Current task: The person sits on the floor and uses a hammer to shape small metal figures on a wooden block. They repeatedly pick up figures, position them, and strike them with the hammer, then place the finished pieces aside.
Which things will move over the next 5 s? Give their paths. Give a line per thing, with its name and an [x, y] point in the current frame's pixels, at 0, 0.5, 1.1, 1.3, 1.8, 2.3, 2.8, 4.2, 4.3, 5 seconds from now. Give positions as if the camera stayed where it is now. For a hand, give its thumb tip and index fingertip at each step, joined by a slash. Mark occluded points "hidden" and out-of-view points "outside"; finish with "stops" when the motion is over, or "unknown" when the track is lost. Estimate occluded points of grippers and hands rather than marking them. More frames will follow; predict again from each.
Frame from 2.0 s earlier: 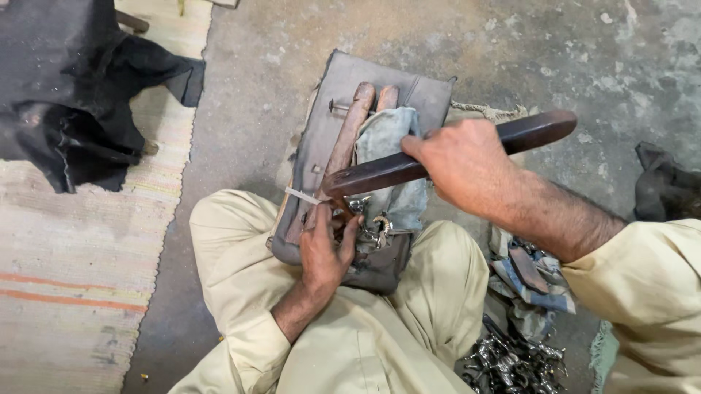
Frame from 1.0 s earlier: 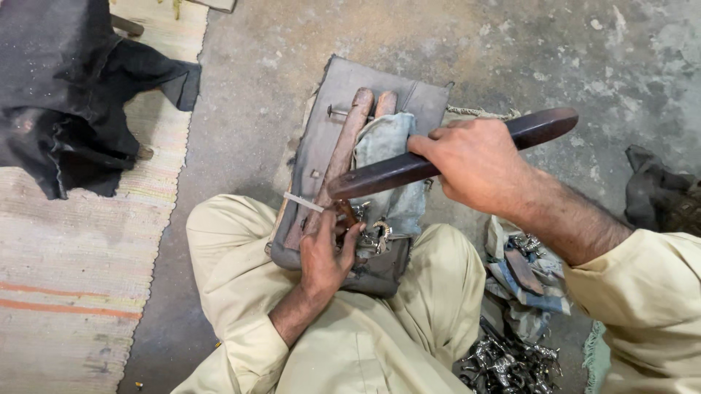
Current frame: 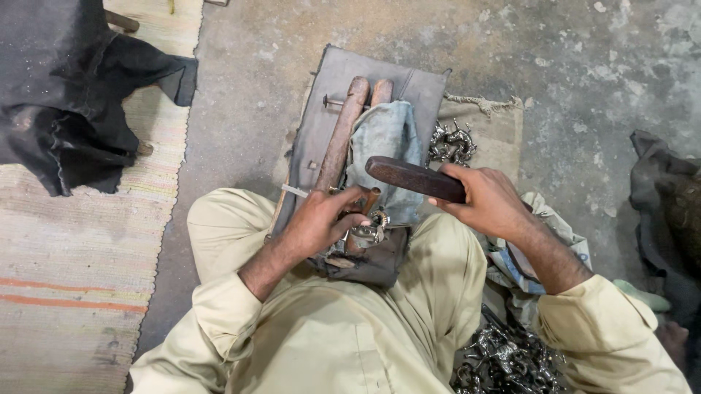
long dark wooden striking stick: [440, 186] [483, 201] [498, 191] [500, 188] [488, 212] [480, 222] [526, 249] [530, 274] [521, 277] [466, 255]
small orange-brown chisel: [368, 204] [401, 212] [414, 218] [415, 219] [416, 220] [417, 224] [457, 253] [456, 275] [449, 273] [411, 235]
left hand: [369, 221]/[367, 195] [399, 228]/[397, 207] [410, 235]/[411, 210] [410, 235]/[413, 211] [412, 235]/[413, 212] [418, 238]/[415, 215] [442, 256]/[456, 232] [434, 278]/[452, 268] [431, 274]/[446, 261] [406, 252]/[409, 226]
right hand: [432, 204]/[444, 185] [479, 209]/[477, 189] [486, 209]/[495, 196] [488, 213]/[497, 195] [494, 216]/[497, 198] [467, 243]/[471, 231] [522, 250]/[531, 236] [523, 278]/[530, 266] [519, 280]/[521, 267] [458, 272]/[457, 257]

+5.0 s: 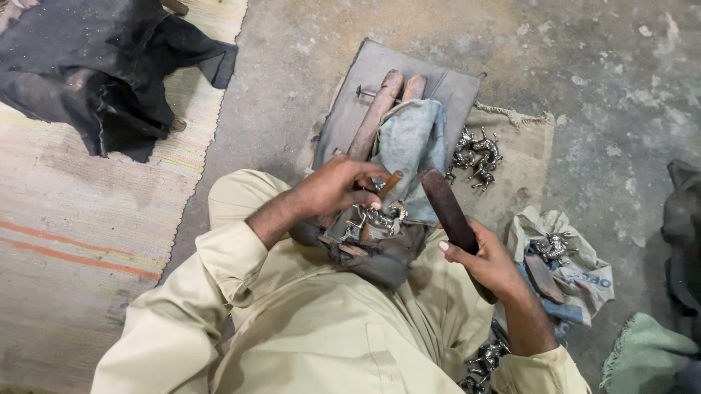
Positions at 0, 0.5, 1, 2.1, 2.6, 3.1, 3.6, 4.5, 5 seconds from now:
long dark wooden striking stick: [456, 228] [449, 183] [437, 178] [458, 136] [416, 155] [425, 166] [417, 162] [450, 148] [447, 165]
small orange-brown chisel: [388, 186] [364, 169] [345, 152] [324, 157] [320, 173] [318, 169] [323, 171] [342, 159] [343, 169]
left hand: [378, 206]/[387, 176] [352, 185]/[367, 164] [332, 167]/[350, 141] [318, 174]/[323, 149] [295, 187]/[319, 165] [308, 185]/[317, 163] [316, 186]/[320, 162] [333, 176]/[342, 153] [336, 186]/[343, 163]
right hand: [443, 245]/[445, 231] [445, 198]/[450, 169] [437, 186]/[441, 164] [429, 151]/[446, 136] [415, 165]/[410, 140] [421, 169]/[418, 146] [414, 167]/[411, 145] [429, 172]/[439, 154] [429, 181]/[438, 165]

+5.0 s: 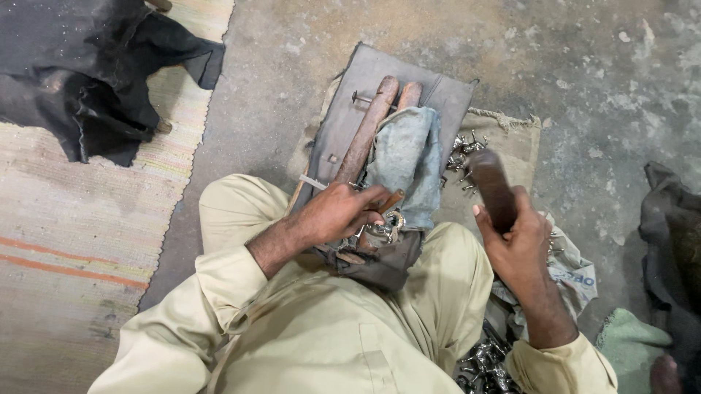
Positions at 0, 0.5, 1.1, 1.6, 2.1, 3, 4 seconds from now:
long dark wooden striking stick: [497, 200] [487, 228] [470, 294] [468, 323] [455, 331] [483, 375] [460, 327]
small orange-brown chisel: [389, 204] [370, 219] [375, 273] [365, 285] [369, 302] [369, 308] [373, 301]
left hand: [382, 222]/[387, 197] [372, 235]/[372, 213] [367, 283]/[377, 270] [359, 294]/[371, 282] [364, 304]/[376, 294] [364, 306]/[373, 300] [364, 297]/[378, 290]
right hand: [478, 216]/[489, 200] [464, 245]/[478, 233] [458, 300]/[465, 279] [459, 324]/[455, 301] [458, 337]/[456, 318] [464, 344]/[477, 348] [456, 322]/[454, 311]

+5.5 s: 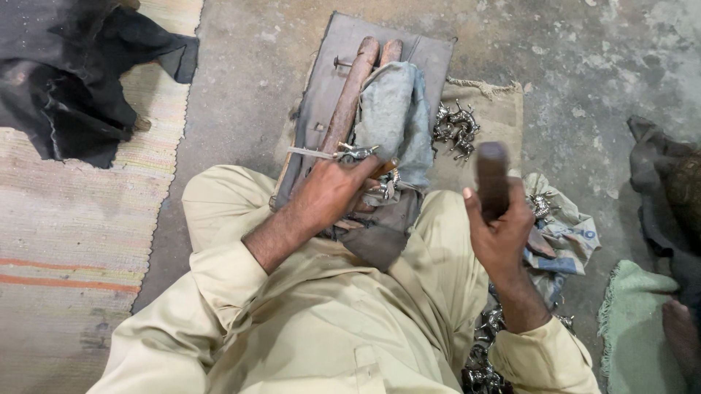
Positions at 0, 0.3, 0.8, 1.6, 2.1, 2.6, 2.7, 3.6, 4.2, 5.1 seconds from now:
long dark wooden striking stick: [494, 190] [478, 181] [488, 202] [499, 143] [456, 169] [461, 161] [456, 181] [508, 138] [454, 126] [443, 58]
small orange-brown chisel: [383, 169] [397, 176] [359, 161] [332, 188] [334, 188] [348, 189] [351, 189] [345, 186] [329, 137] [340, 131]
left hand: [369, 196]/[383, 162] [363, 190]/[388, 169] [373, 175]/[370, 153] [345, 189]/[343, 168] [350, 193]/[348, 170] [353, 187]/[346, 179] [355, 189]/[352, 177] [362, 184]/[352, 171] [354, 156]/[341, 136] [348, 141]/[338, 127]
right hand: [464, 193]/[483, 178] [477, 195]/[480, 170] [476, 210]/[482, 188] [457, 151]/[442, 137] [443, 155]/[436, 141] [451, 170]/[440, 142] [450, 162]/[453, 142] [469, 140]/[453, 127] [448, 144]/[438, 113] [437, 74]/[416, 51]

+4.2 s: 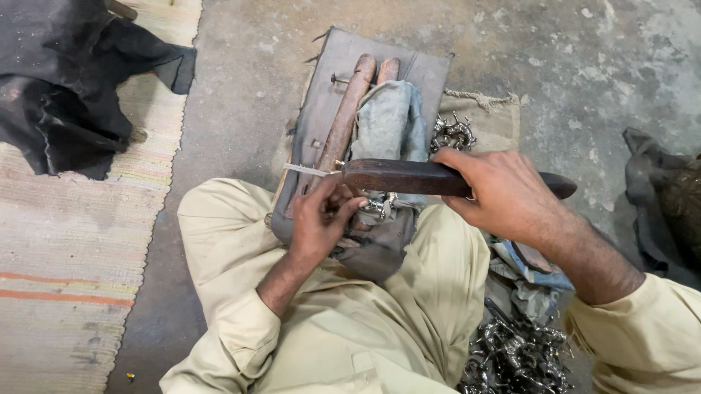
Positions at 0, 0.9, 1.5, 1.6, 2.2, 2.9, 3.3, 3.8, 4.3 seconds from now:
long dark wooden striking stick: [458, 181] [449, 120] [451, 118] [444, 108] [448, 118] [428, 104] [459, 117] [439, 119] [460, 119]
small orange-brown chisel: [334, 182] [345, 176] [331, 173] [331, 171] [327, 166] [335, 170] [330, 167] [351, 177] [358, 181]
left hand: [359, 200]/[346, 180] [353, 187]/[344, 173] [345, 185]/[332, 168] [343, 185]/[330, 167] [341, 181]/[331, 159] [345, 183]/[333, 167] [345, 181]/[330, 164] [358, 189]/[350, 172] [366, 192]/[355, 174]
right hand: [452, 197]/[442, 167] [442, 134]/[422, 111] [444, 125]/[419, 108] [439, 122]/[420, 100] [435, 123]/[417, 100] [435, 119]/[423, 94] [451, 131]/[427, 111] [451, 130]/[436, 104] [464, 127]/[445, 107]

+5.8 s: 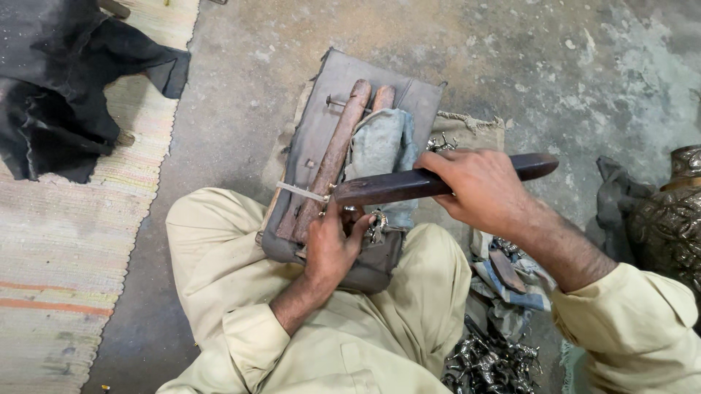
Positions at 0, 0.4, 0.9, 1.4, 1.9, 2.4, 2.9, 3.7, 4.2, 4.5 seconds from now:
long dark wooden striking stick: [447, 181] [451, 140] [451, 119] [461, 126] [442, 128] [455, 134] [467, 145] [475, 203] [500, 215] [501, 223]
small orange-brown chisel: [349, 216] [357, 193] [354, 186] [356, 191] [354, 195] [356, 199] [359, 196] [402, 204] [407, 213] [405, 217]
left hand: [370, 217]/[350, 202] [373, 205]/[353, 191] [369, 199]/[351, 185] [367, 206]/[356, 187] [367, 205]/[353, 191] [367, 208]/[353, 192] [364, 211]/[358, 188] [393, 225]/[401, 195] [382, 230]/[405, 204] [384, 236]/[403, 209]
right hand: [433, 194]/[422, 166] [445, 152]/[421, 130] [445, 137]/[426, 112] [454, 141]/[432, 121] [451, 142]/[439, 115] [452, 148]/[436, 124] [463, 157]/[448, 136] [472, 216]/[480, 197] [494, 216]/[501, 194] [496, 225]/[499, 206]

